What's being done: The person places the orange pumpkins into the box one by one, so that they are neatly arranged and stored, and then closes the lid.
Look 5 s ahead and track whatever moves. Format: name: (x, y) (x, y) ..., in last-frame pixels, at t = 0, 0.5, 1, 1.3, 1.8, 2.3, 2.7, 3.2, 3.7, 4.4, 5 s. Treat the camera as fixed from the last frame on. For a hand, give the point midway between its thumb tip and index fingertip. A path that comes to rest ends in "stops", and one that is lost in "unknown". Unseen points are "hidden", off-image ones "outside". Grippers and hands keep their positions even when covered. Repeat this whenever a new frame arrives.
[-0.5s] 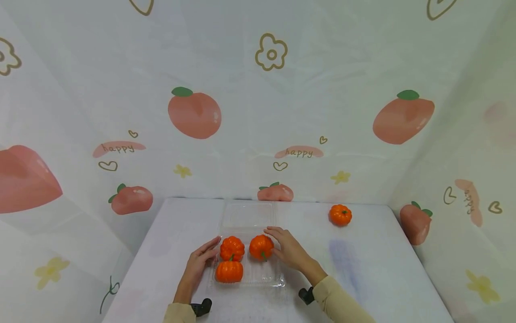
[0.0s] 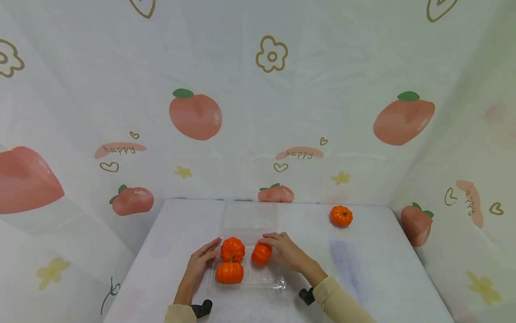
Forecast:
right hand: (261, 251) (262, 250) (263, 250) (263, 250) (265, 248) (272, 234) (278, 231) (284, 230) (298, 226) (318, 222) (335, 219)

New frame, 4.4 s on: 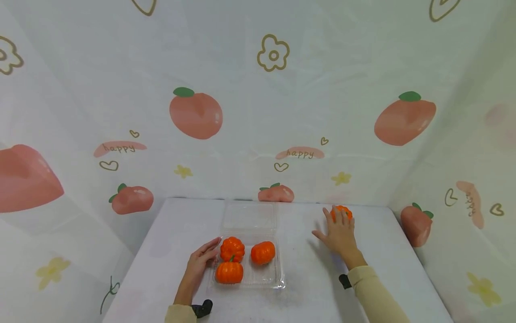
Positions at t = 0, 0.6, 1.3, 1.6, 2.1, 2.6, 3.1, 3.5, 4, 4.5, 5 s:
small orange pumpkin: (341, 214) (341, 214) (341, 214) (342, 215) (340, 215) (341, 215) (342, 215) (340, 214) (335, 211) (330, 210) (320, 215)
right hand: (318, 222) (335, 219) (344, 217) (342, 218) (342, 217) (344, 217) (345, 218) (343, 216) (338, 212) (333, 211) (323, 215)

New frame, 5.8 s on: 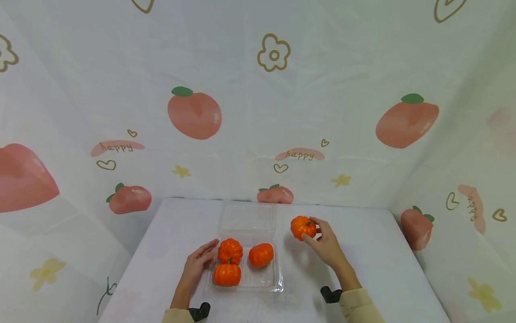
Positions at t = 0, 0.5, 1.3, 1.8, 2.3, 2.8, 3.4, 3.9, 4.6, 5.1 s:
small orange pumpkin: (303, 228) (294, 238) (283, 252) (276, 262) (272, 271) (268, 277) (266, 277) stops
right hand: (304, 228) (295, 239) (284, 251) (276, 260) (272, 268) (268, 275) (268, 273) (268, 272) (272, 257) (276, 238)

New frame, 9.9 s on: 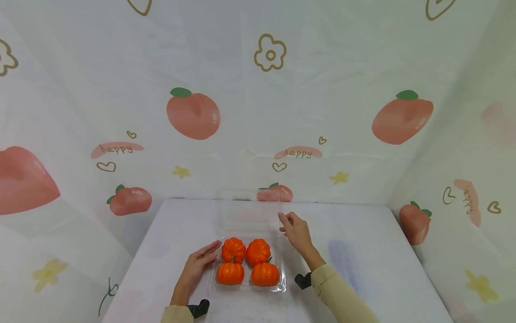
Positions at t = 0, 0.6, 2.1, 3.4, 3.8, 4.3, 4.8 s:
right hand: (278, 220) (278, 222) (280, 239) (278, 257) (278, 258) (278, 259) (279, 281)

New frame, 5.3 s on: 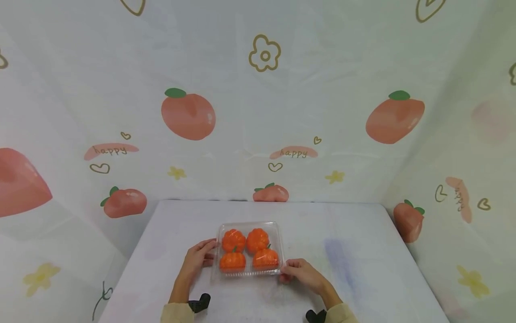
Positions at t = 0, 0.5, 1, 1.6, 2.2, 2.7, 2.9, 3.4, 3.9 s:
clear plastic clamshell box: (249, 249) (249, 241) (249, 239) (249, 238) (249, 234) stops
left hand: (212, 243) (213, 257) (216, 263) (215, 259) stops
right hand: (279, 276) (276, 268) (275, 266) (275, 263) (275, 260) stops

